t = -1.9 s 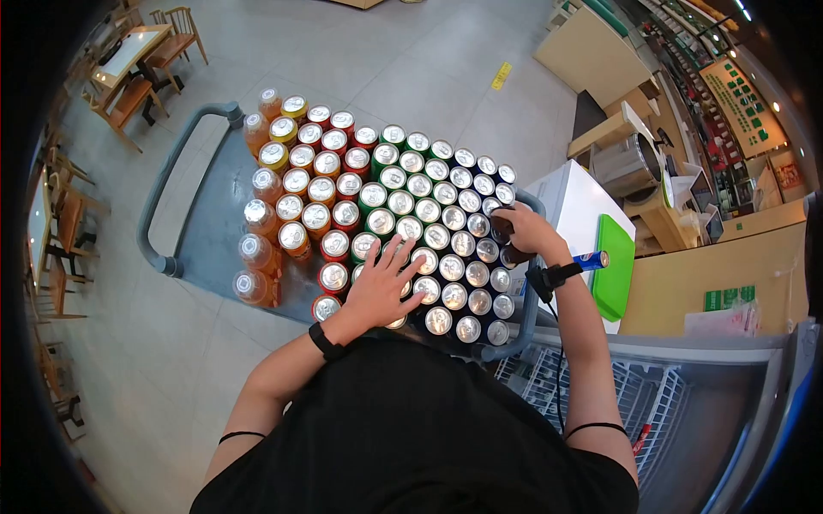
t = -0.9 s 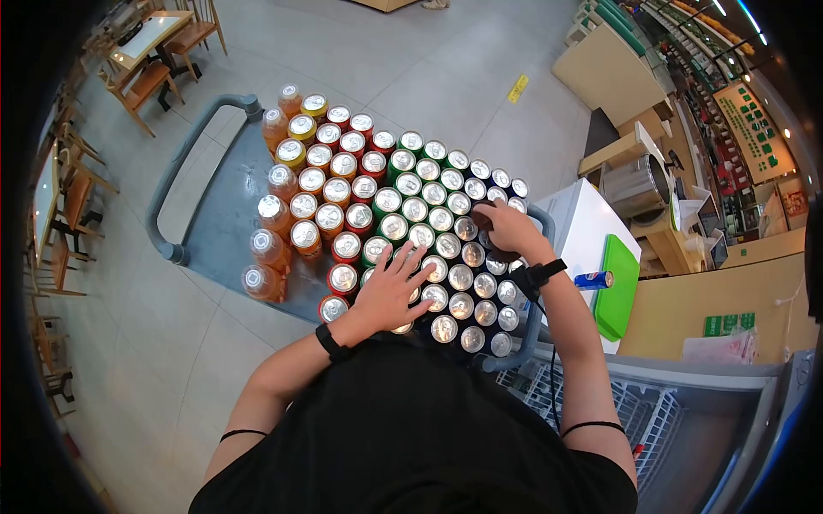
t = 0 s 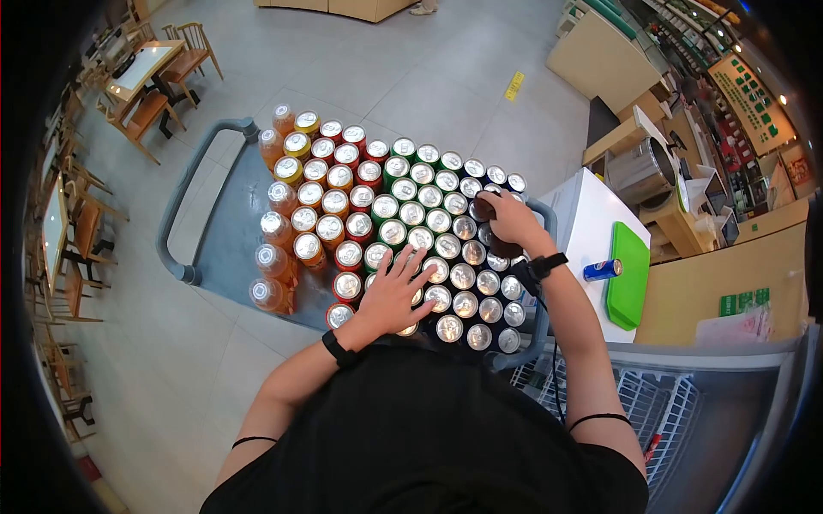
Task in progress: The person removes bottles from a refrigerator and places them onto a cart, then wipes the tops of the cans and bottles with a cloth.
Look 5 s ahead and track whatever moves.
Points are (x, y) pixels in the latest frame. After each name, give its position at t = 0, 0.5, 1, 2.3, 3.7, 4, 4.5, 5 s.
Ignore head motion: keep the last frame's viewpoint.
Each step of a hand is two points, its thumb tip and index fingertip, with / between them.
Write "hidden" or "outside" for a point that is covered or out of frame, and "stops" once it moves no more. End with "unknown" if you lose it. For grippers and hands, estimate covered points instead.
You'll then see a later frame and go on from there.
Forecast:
dark brown cloth: (491, 221) (519, 192) (513, 199) (499, 207) (522, 218) (521, 214) (525, 220) (523, 196)
right hand: (494, 223)/(479, 204) (519, 193)/(511, 173) (511, 197)/(502, 181) (504, 205)/(492, 188) (529, 213)/(514, 194) (528, 212)/(517, 194) (531, 210)/(517, 195) (530, 191)/(515, 176)

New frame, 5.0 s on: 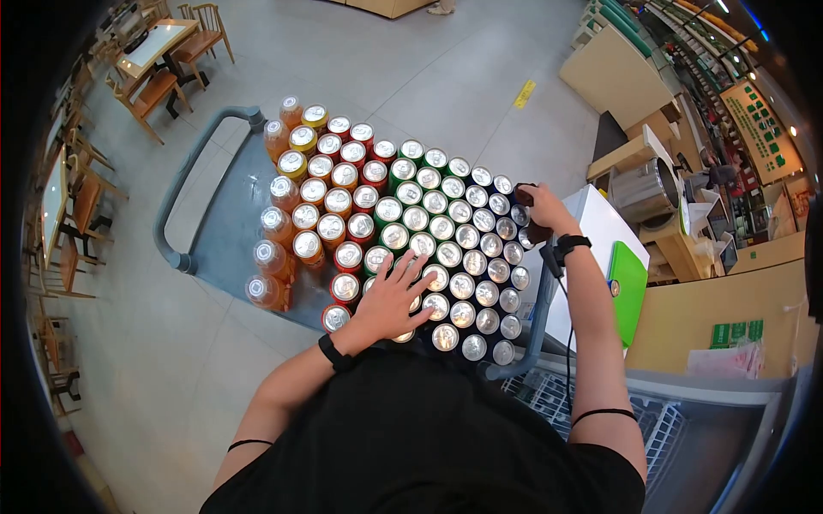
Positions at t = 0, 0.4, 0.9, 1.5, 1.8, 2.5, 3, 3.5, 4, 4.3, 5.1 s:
dark brown cloth: (529, 209) (530, 213) (537, 211) (506, 188) (508, 188) (507, 199) (511, 197) (511, 190) (510, 183) (541, 237) (546, 295)
right hand: (536, 205)/(522, 188) (534, 209)/(521, 191) (541, 206)/(526, 187) (511, 198)/(504, 182) (513, 198)/(504, 182) (511, 206)/(502, 191) (513, 201)/(506, 187) (512, 188)/(503, 173) (512, 184)/(505, 158) (543, 237)/(543, 206) (554, 287)/(569, 271)

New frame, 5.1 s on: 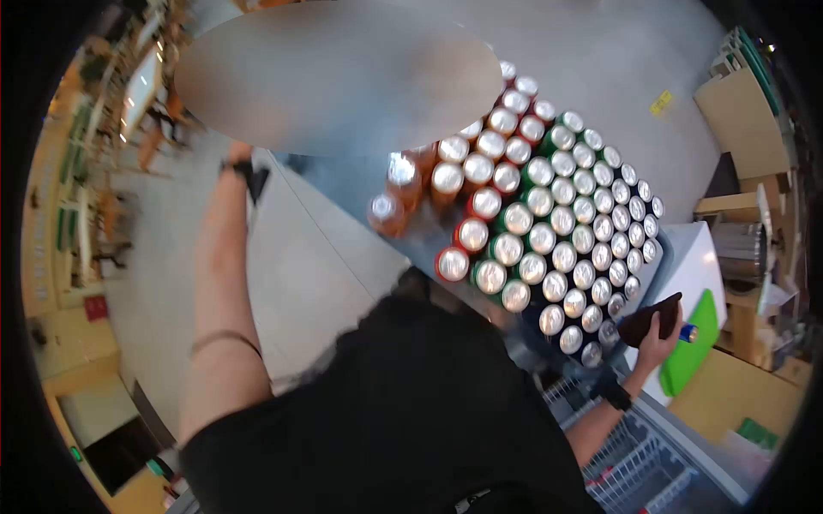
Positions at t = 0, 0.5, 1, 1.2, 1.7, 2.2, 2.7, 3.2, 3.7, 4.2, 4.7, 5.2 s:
dark brown cloth: (647, 320) (637, 340) (635, 338) (635, 336) (634, 335) (642, 319) (643, 317) (642, 316) (668, 294) (636, 174) stops
gray-blue utility cart with drinks: (482, 199) (461, 199) (487, 186) (484, 182) (485, 190) (485, 191) (486, 194) (479, 196) (479, 205) stops
left hand: (286, 102)/(261, 88) (310, 93)/(295, 101) (308, 92)/(296, 99) (307, 92)/(295, 99) (308, 92)/(296, 98) (303, 99)/(294, 102) (299, 104)/(292, 108) (312, 87)/(300, 82) (335, 63)/(323, 63) (337, 61)/(323, 62) stops
right hand: (658, 315)/(675, 305) (638, 329)/(645, 329) (635, 331)/(639, 331) (634, 330)/(634, 330) (633, 330)/(631, 335) (635, 315)/(643, 328) (636, 313)/(646, 327) (636, 312)/(646, 327) (676, 278)/(689, 280) (634, 182)/(637, 163) (632, 186)/(631, 168) (633, 187)/(630, 168)

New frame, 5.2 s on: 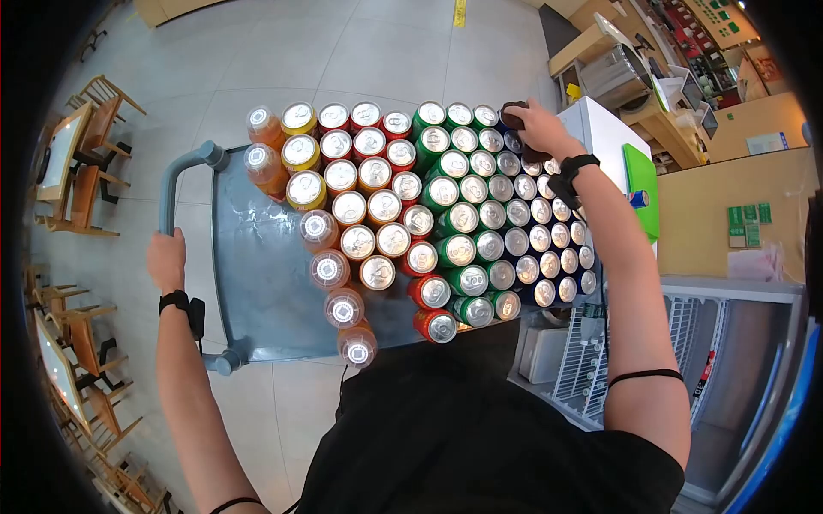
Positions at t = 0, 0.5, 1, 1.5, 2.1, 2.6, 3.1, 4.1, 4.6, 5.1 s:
dark brown cloth: (516, 121) (520, 131) (542, 137) (528, 131) (534, 139) (529, 129) (524, 125) (531, 161) (541, 161) (524, 156)
right hand: (522, 128)/(507, 113) (526, 131)/(508, 117) (531, 128)/(513, 113) (528, 129)/(515, 112) (529, 132)/(514, 118) (525, 130)/(508, 117) (525, 129)/(509, 112) (534, 159)/(515, 145) (537, 159)/(520, 142) (531, 155)/(514, 138)

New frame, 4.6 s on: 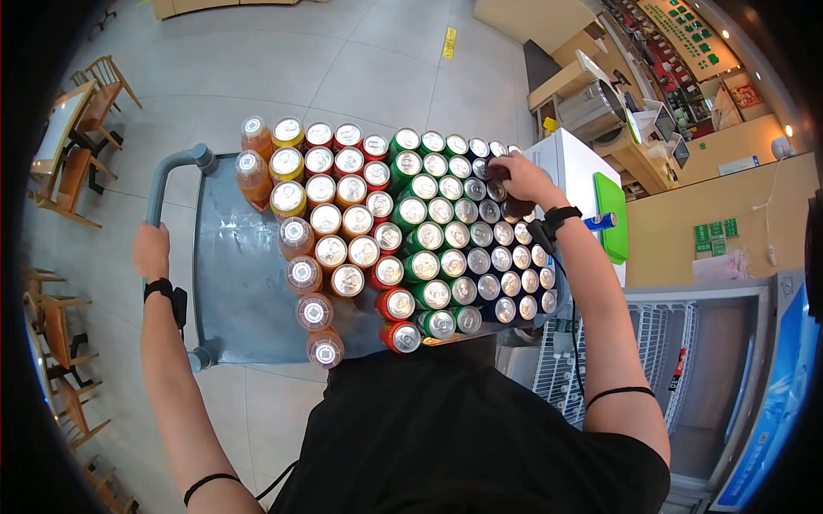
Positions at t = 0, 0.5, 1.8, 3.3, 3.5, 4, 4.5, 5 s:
dark brown cloth: (507, 186) (490, 181) (507, 203) (510, 196) (522, 194) (589, 297) (562, 309) (553, 307)
gray-blue utility cart with drinks: (375, 252) (375, 253) (373, 256) (367, 259) (365, 262) (363, 261) (406, 253) (418, 254)
left hand: (159, 225)/(149, 233) (158, 223)/(148, 231) (157, 222)/(147, 231) (156, 238)/(142, 240) (156, 241)/(139, 239) (159, 262)/(156, 261) (155, 273)/(147, 270) (160, 315)/(138, 312)
right hand: (503, 185)/(487, 168) (497, 180)/(482, 165) (510, 204)/(498, 187) (509, 194)/(503, 171) (521, 196)/(517, 172) (595, 288)/(607, 274) (561, 286)/(575, 284) (554, 288)/(566, 280)

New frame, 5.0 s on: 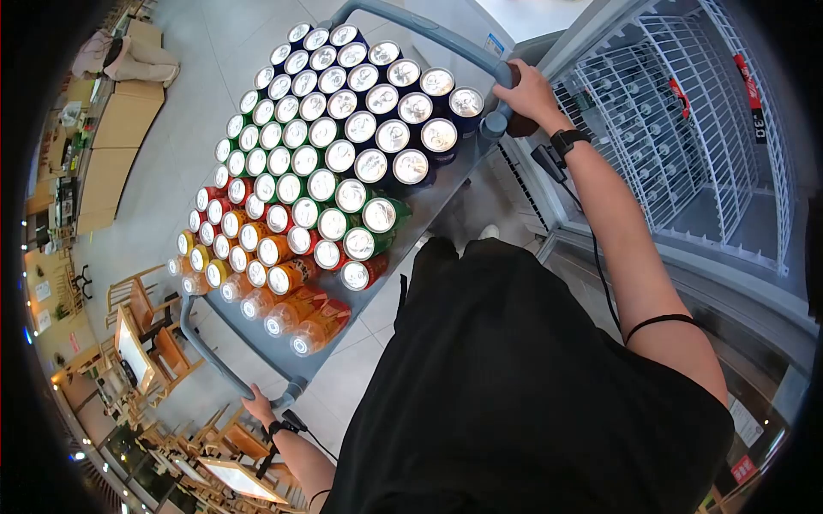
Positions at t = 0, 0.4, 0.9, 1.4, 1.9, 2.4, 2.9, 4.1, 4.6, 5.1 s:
dark brown cloth: (517, 108) (516, 101) (518, 100) (521, 109) (532, 124) (538, 114) (535, 99) (528, 108) (528, 111) hidden
gray-blue utility cart with drinks: (319, 199) (319, 206) (307, 207) (323, 220) (322, 242) (310, 242) (308, 236) (314, 234) (315, 233) (328, 208)
right hand: (496, 89)/(509, 66) (490, 77)/(502, 54) (488, 72)/(499, 51) (491, 77)/(507, 56) (504, 86)/(524, 72) (505, 76)/(523, 67) (502, 63)/(517, 56) (501, 70)/(510, 63) (502, 70)/(512, 63) unknown

